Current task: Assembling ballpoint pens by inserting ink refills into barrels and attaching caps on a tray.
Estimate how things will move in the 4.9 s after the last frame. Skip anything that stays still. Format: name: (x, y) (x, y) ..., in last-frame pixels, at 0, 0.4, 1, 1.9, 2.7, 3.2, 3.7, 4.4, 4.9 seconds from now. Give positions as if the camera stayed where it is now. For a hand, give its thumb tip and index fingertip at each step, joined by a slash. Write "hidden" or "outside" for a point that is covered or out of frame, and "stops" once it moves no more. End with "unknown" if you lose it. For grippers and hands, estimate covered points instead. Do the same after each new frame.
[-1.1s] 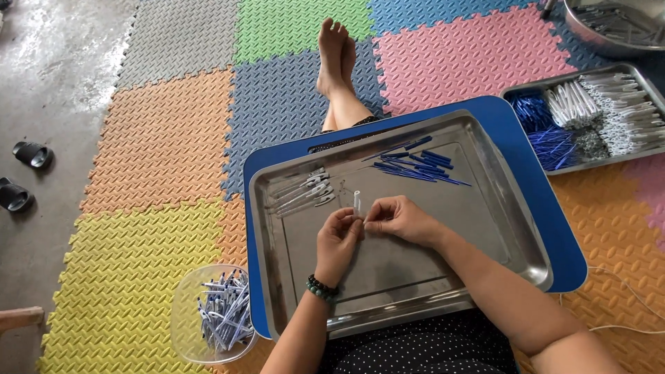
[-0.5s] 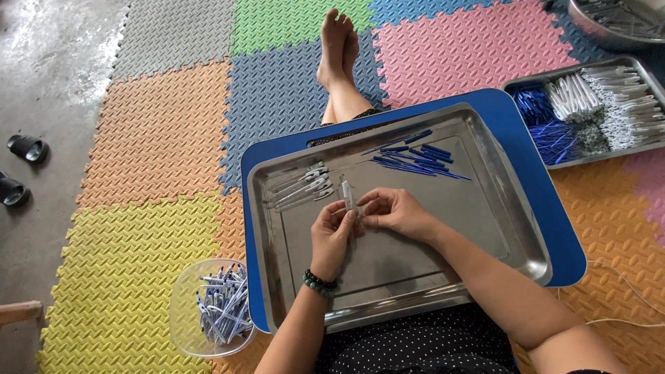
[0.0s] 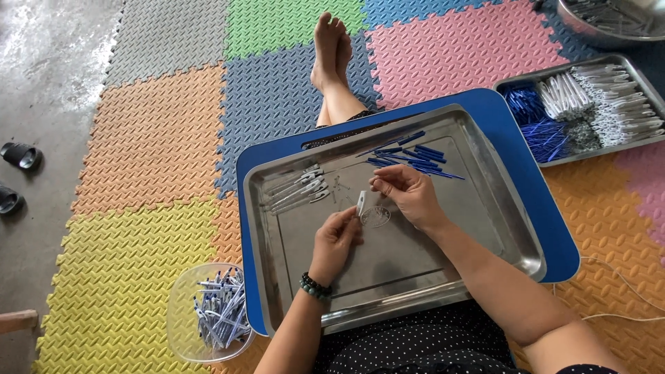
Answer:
white pen barrel: (361, 206) (366, 209) (358, 206) (353, 205) (343, 200) (344, 200) (363, 210) (338, 198) (352, 200)
thin blue ink refill: hidden hidden hidden (378, 156) (378, 152) (370, 184) (374, 190) hidden hidden
blue pen cap: hidden hidden hidden hidden hidden hidden hidden (436, 157) (372, 182)
left hand: (355, 221)/(357, 208) (356, 224)/(362, 211) (351, 220)/(357, 209) (347, 218)/(355, 210) (338, 215)/(343, 204) (338, 215)/(344, 204) (353, 225)/(360, 214) (336, 215)/(341, 201) (346, 217)/(349, 205)
right hand: (374, 184)/(375, 173) (372, 192)/(371, 184) (369, 198)/(362, 190) (386, 145)/(393, 144) (388, 155)/(386, 149) (386, 182)/(381, 180) (383, 175)/(375, 179) (435, 161)/(436, 154) (381, 183)/(382, 180)

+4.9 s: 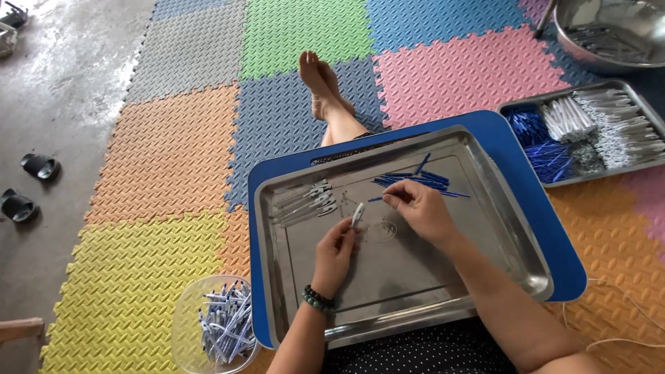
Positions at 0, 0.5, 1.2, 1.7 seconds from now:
white pen barrel: (357, 216) (362, 222) (368, 223) (370, 224)
blue pen cap: (377, 198) (379, 209) (384, 213) (385, 216)
right hand: (387, 200)/(387, 197) (389, 204)/(387, 205) (388, 204)/(384, 204) (388, 207)/(389, 215)

